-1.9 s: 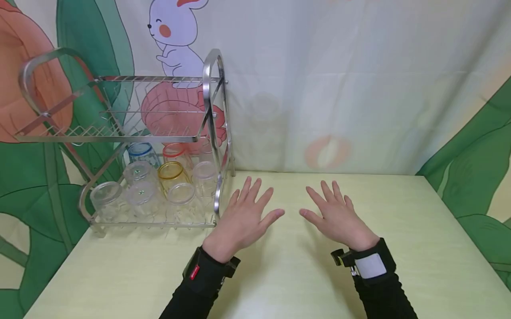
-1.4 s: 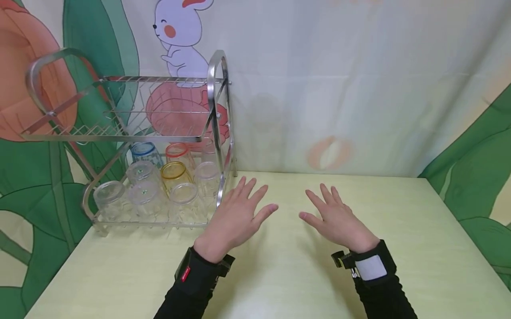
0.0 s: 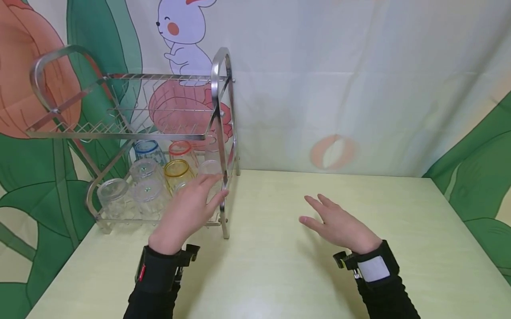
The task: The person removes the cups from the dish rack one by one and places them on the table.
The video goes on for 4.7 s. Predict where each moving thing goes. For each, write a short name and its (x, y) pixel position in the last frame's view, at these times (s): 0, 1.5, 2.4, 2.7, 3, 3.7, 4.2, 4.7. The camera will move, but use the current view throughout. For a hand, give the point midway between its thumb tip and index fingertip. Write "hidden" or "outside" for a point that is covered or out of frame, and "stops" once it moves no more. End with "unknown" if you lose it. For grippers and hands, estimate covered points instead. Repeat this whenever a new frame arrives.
left hand: (223, 182) (203, 188) (203, 189) (202, 188) (203, 186) (194, 183) (188, 177) (190, 175)
right hand: (292, 202) (291, 206) (286, 209) (283, 209) (277, 206) (268, 191) (264, 189) (262, 188)

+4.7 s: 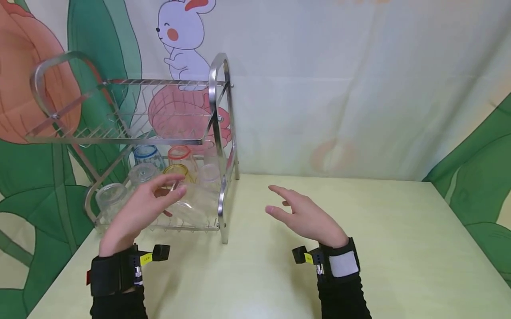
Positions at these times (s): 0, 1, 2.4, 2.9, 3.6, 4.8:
clear smooth glass cup: (187, 202) (221, 201) (243, 198) (248, 197) (260, 198) (308, 191)
left hand: (188, 179) (208, 179) (230, 180) (234, 182) (231, 187) (201, 185)
right hand: (260, 192) (247, 197) (252, 185) (255, 184) (262, 186) (301, 180)

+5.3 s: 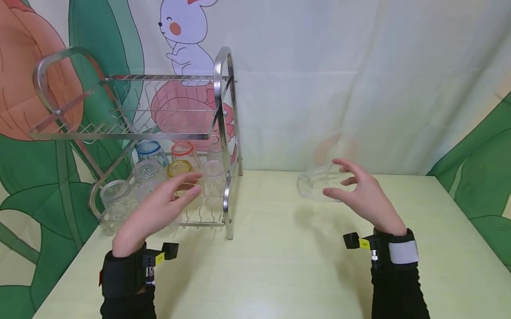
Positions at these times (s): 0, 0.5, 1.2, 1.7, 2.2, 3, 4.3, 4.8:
clear smooth glass cup: (323, 183) (345, 182) (354, 178) (354, 183) (338, 191) (341, 191) (338, 190) (344, 192)
clear faceted glass cup: (148, 196) (148, 196) (148, 196) (148, 196) (148, 196) hidden (157, 197) (160, 196)
left hand: (203, 179) (191, 177) (172, 177) (170, 182) (170, 184) unknown
right hand: (314, 172) (332, 171) (338, 169) (337, 173) (322, 178) (321, 178) (318, 175) (325, 168)

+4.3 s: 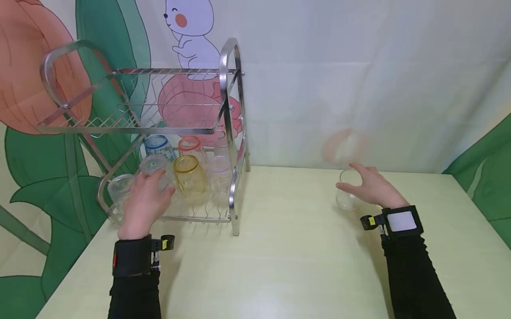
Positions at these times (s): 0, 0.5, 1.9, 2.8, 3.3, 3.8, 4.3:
clear faceted glass cup: (161, 193) (164, 191) (176, 191) (189, 192) (207, 189) (225, 185) (244, 183)
left hand: (173, 177) (176, 173) (176, 169) (187, 169) (198, 168) (214, 166) (230, 166)
right hand: (327, 173) (335, 165) (347, 162) (346, 172) (333, 175) (316, 178) (301, 180)

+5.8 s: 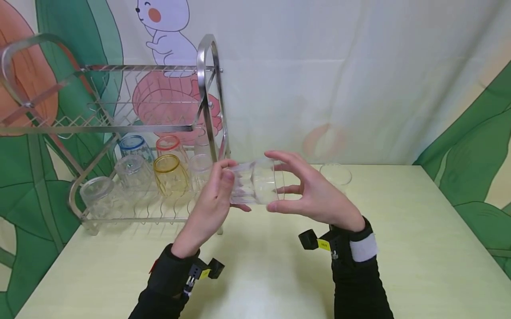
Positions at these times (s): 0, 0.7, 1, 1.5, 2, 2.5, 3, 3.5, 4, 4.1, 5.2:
clear faceted glass cup: (257, 182) (262, 182) (265, 183) (278, 180) (292, 176) (308, 176) (326, 178) (354, 176) (378, 178) (379, 177) (366, 183)
left hand: (234, 166) (238, 168) (241, 169) (234, 168) (208, 168) (185, 173) (159, 178) (130, 177) (123, 178) (125, 180) (127, 183)
right hand: (260, 177) (265, 179) (270, 180) (280, 176) (290, 172) (300, 171) (313, 170) (339, 167) (358, 166) (357, 167) (345, 169)

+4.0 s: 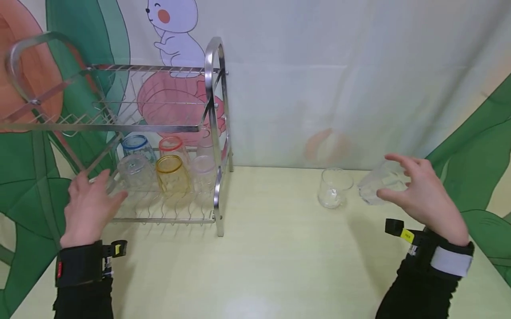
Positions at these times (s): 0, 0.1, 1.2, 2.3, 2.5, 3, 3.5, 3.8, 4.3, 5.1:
clear faceted glass cup: (382, 183) (384, 183) (369, 188) (363, 191) stops
large clear glass cup: hidden hidden (107, 193) (109, 193) (111, 192) (120, 192) (137, 189) (150, 188) (173, 187) (203, 185)
left hand: (125, 178) (127, 179) (129, 183) (130, 181) (130, 180) (134, 174) (144, 170) (150, 168) (165, 169) (188, 167)
right hand: (361, 172) (361, 173) (347, 174) (338, 177) (338, 177) (346, 168) (355, 162) (359, 159) (356, 159) (320, 163)

